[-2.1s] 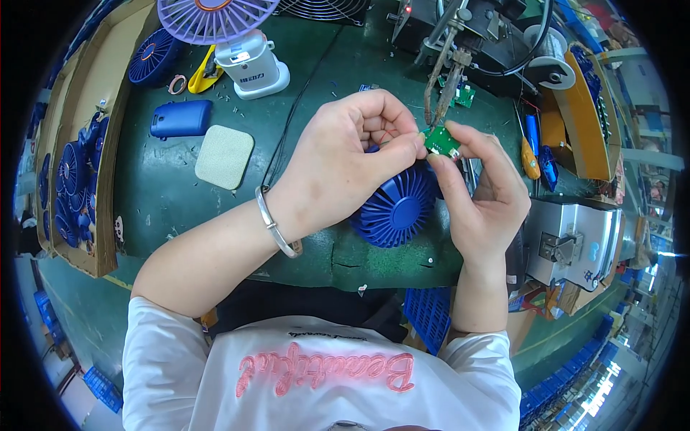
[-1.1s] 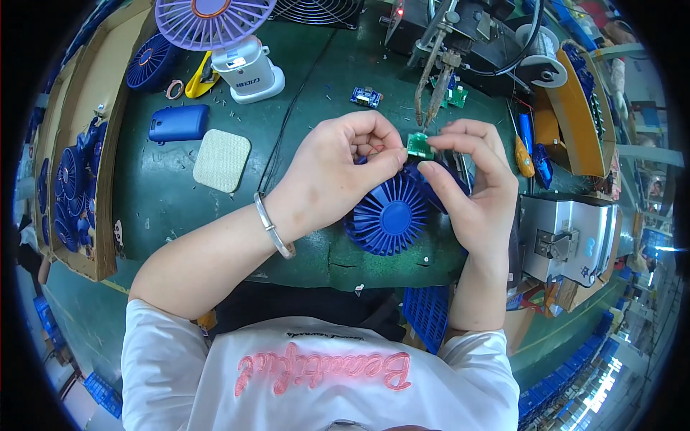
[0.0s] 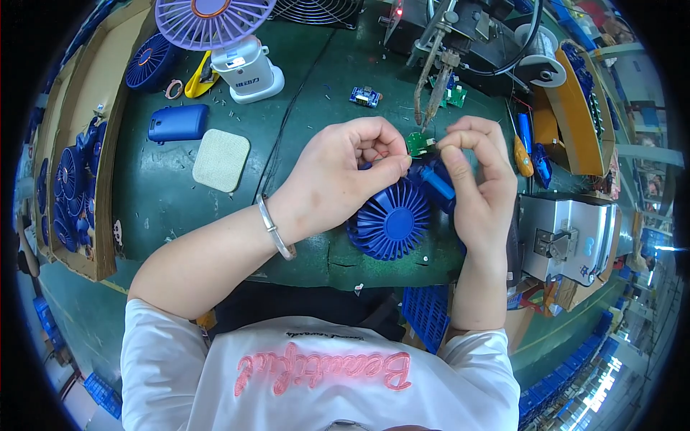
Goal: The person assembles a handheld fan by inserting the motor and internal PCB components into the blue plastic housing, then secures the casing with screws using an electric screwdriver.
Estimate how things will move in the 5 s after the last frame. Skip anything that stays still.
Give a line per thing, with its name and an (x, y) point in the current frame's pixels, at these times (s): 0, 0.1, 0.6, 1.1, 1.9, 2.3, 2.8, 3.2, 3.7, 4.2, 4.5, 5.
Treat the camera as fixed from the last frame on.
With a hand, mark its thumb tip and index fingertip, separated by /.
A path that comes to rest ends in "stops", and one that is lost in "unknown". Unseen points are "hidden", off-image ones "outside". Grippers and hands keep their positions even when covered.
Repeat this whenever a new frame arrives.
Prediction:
small green circuit board: (419, 144) (418, 145) (419, 145) (423, 144) (422, 141) (426, 140) stops
left hand: (405, 169)/(401, 163) (406, 170)/(402, 163) (405, 169)/(402, 165) (403, 155)/(402, 152) (406, 141)/(399, 142) (407, 137)/(403, 138) (411, 136)/(407, 138) (410, 136)/(407, 137) (407, 139)/(408, 138) (404, 142)/(408, 138) (405, 141)/(407, 136) (401, 144)/(404, 141)
right hand: (448, 148)/(448, 146) (441, 153)/(442, 147) (444, 148)/(445, 133) (425, 156)/(431, 130) (423, 157)/(433, 134) (426, 157)/(438, 131) (430, 158)/(443, 131) unknown

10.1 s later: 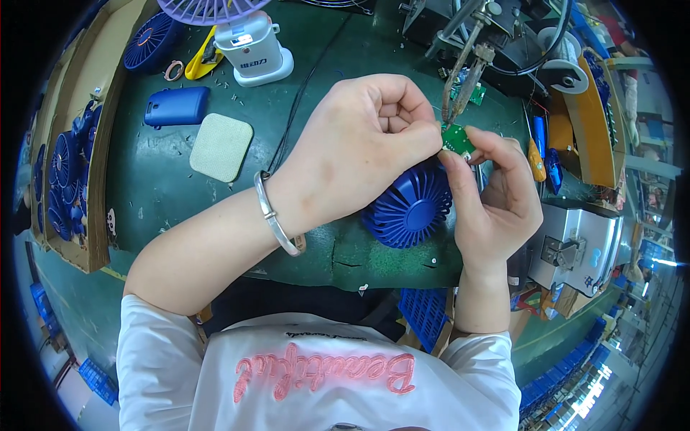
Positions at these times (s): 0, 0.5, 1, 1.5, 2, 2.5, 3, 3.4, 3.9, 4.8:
blue handheld fan with open handle: (408, 204) (405, 203) (408, 209) (406, 216) (411, 222) (410, 227) (427, 259) (432, 277) (411, 241) (502, 276)
small green circuit board: (457, 140) (452, 142) (446, 149) (430, 160) (431, 164) (432, 163) (484, 216) (530, 307) (484, 290) (358, 311)
left hand: (427, 137)/(429, 133) (420, 138)/(425, 136) (416, 147)/(419, 145) (407, 156)/(411, 162) (409, 160)/(411, 168) (412, 164)/(411, 170) (430, 177)/(435, 184) (430, 215)/(436, 260) (422, 306)/(453, 136) (330, 273)/(406, 273)
right hand: (444, 158)/(470, 133) (443, 158)/(466, 134) (438, 167)/(465, 142) (431, 182)/(446, 146) (436, 182)/(440, 156) (438, 178)/(443, 149) (488, 234)/(502, 209) (523, 319)/(549, 301) (480, 303)/(494, 278) (425, 388)/(502, 327)

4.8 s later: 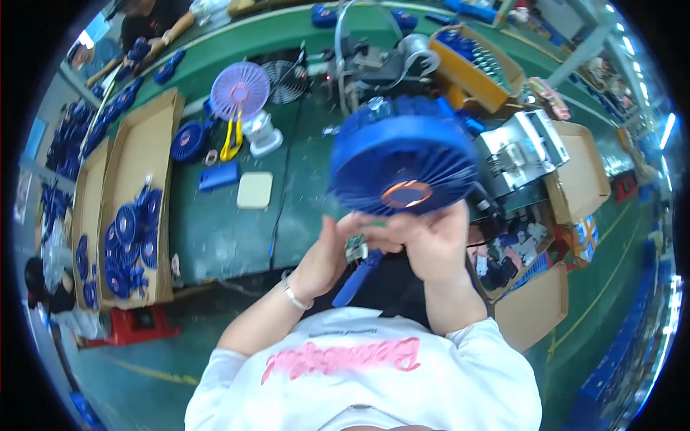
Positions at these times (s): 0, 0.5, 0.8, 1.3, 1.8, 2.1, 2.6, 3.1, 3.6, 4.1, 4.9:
blue handheld fan with open handle: (401, 164) (447, 156) (377, 173) (332, 199) (312, 191) (326, 199) (299, 193) (334, 189) (323, 197) stops
small green circuit board: (357, 247) (380, 223) (371, 252) (371, 261) (362, 254) (345, 245) (338, 258) (344, 242) (345, 255) (353, 247) (354, 245)
left hand: (324, 212)/(381, 219) (347, 231)/(373, 239) (356, 240)/(353, 226) (333, 233)/(354, 235) (318, 220)/(347, 228) (333, 226)/(355, 233) (320, 219)/(345, 203) (323, 227)/(344, 217) (323, 233)/(340, 222) (328, 233)/(344, 218) (330, 235)/(343, 220)
right hand: (385, 225)/(398, 170) (454, 190)/(418, 158) (405, 195)/(382, 180) (368, 213)/(356, 206) (365, 249)/(363, 226) (357, 246)/(351, 233) (349, 259)/(341, 250) (352, 246)/(351, 229) (350, 266)/(345, 243) (354, 260)/(345, 239) (354, 257)/(345, 235)

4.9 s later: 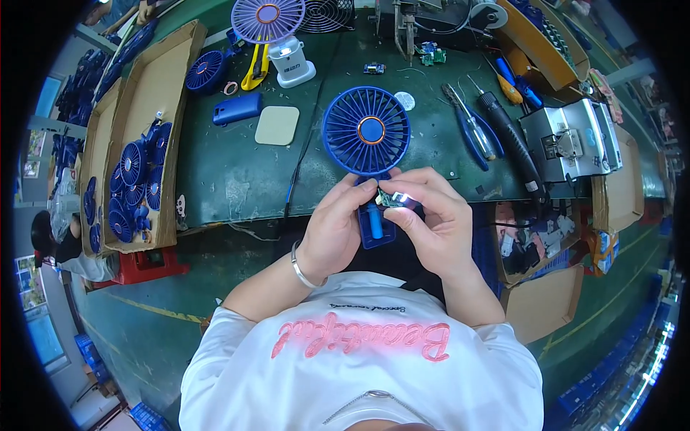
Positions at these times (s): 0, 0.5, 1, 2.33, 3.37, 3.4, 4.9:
blue handheld fan with open handle: (368, 140) (367, 140) (367, 136) (615, 168) (624, 165) stops
blue handheld fan with open handle: (161, 143) (161, 143) (161, 143) (157, 147) (321, 199) (327, 194) (396, 140)
small green circuit board with white connector: (160, 115) (160, 115) (160, 115) (148, 123) (379, 152) (387, 147) (405, 82)
left hand: (365, 182)/(383, 167) (365, 182)/(382, 165) (367, 177)/(387, 164) (141, 138)/(135, 134) (358, 125)/(369, 138) (365, 126)/(375, 140) (404, 78)/(402, 85)
right hand: (389, 213)/(384, 185) (390, 213)/(386, 187) (394, 212)/(394, 180) (633, 171)/(624, 166) (370, 169)/(372, 142) (380, 164)/(382, 141) (427, 65)/(425, 75)

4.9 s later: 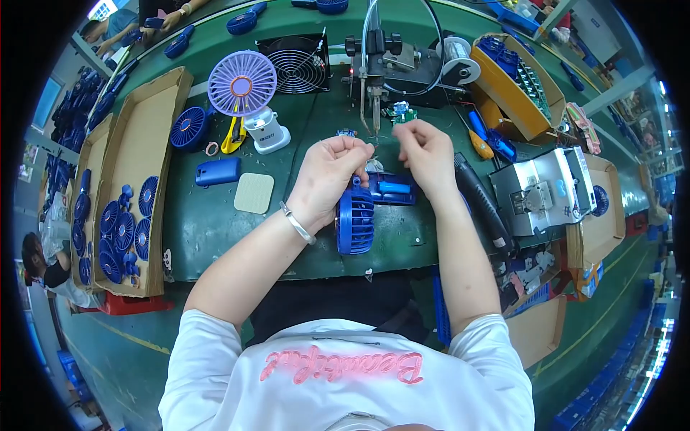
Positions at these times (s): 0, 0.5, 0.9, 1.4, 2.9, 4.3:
blue handheld fan with open handle: (360, 215) (359, 198) (358, 195) (348, 205) (354, 214) (337, 223)
small green circuit board with white connector: (371, 154) (372, 147) (371, 147) (369, 155) (392, 176) (379, 178)
left hand: (371, 148)/(369, 155) (371, 145)/(369, 152) (372, 142)/(371, 147) (371, 157)/(370, 160) (380, 174)/(380, 181) (374, 189)/(373, 190)
right hand: (396, 129)/(395, 138) (423, 122)/(418, 128) (424, 124)/(420, 129) (397, 153)/(396, 150) (404, 184)/(391, 165) (391, 187)/(384, 173)

